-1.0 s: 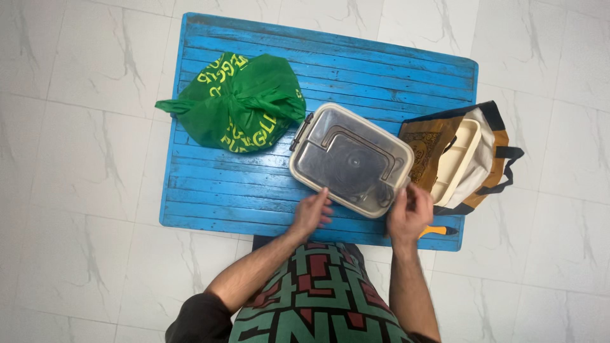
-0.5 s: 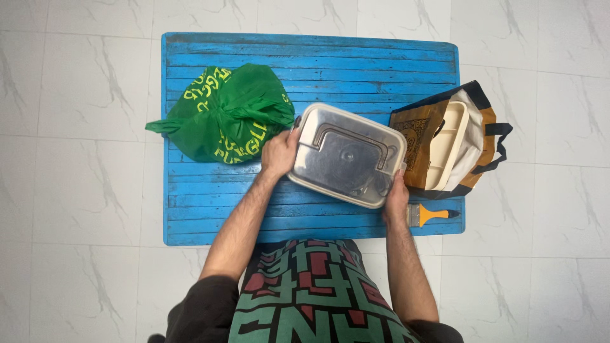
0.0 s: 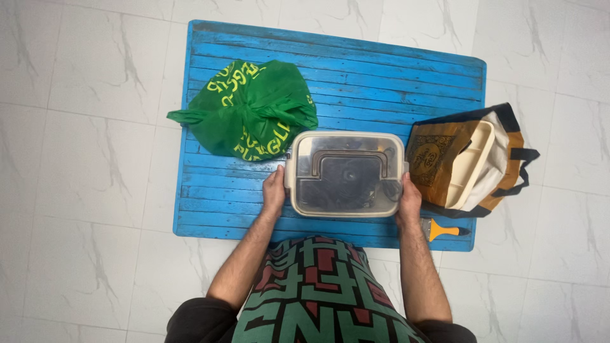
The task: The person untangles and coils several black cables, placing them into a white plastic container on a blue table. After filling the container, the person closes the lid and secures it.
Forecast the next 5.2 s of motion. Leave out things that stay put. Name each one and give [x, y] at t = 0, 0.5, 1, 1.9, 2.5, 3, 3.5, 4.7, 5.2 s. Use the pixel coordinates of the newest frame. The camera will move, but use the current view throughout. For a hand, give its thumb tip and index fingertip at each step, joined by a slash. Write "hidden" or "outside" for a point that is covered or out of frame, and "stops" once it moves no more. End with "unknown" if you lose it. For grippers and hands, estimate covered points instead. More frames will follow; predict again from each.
white plastic container with clear lid: [346, 174] [344, 178] [348, 169] [363, 158] [363, 158] [363, 158] [363, 158] [363, 158] [365, 165]
gold and black tote bag: [464, 160] [464, 160] [464, 160] [455, 156] [370, 79] [354, 73] [359, 81] [392, 68] [447, 114]
knotted green bag with yellow lettering: [252, 110] [252, 110] [252, 110] [252, 110] [252, 110] [251, 101] [266, 102] stops
left hand: [279, 166]/[287, 167] [288, 172]/[288, 174] [293, 164]/[295, 169] [272, 179]/[267, 173] [255, 165]/[205, 158] [269, 146]/[240, 128] [305, 166]/[261, 141] [325, 221]/[311, 209] [343, 212]/[332, 198]
right hand: [409, 176]/[394, 177] [402, 175]/[393, 176] [406, 165]/[396, 170] [458, 166]/[495, 162] [389, 101]/[382, 73] [363, 121]/[372, 84] [336, 162]/[358, 124] [413, 64]/[457, 26] [449, 133]/[460, 120]

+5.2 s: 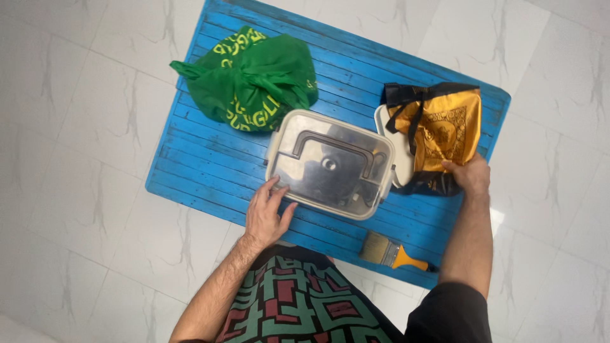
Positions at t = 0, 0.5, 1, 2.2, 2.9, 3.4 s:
white plastic container with clear lid: [331, 164] [327, 172] [321, 185] stops
gold and black tote bag: [434, 136] [422, 191] [411, 196] stops
paintbrush with orange handle: [395, 254] [395, 254] [378, 265] [337, 178] stops
left hand: [294, 205]/[285, 187] [290, 204]/[281, 184] [273, 196]/[262, 180] [260, 189]/[261, 157] [254, 201]/[262, 159] [246, 230]/[266, 179]
right hand: [442, 163]/[457, 153] [409, 231]/[438, 225] [389, 279]/[395, 266] [445, 270]/[441, 218] [432, 267]/[426, 213] [447, 277]/[440, 229]

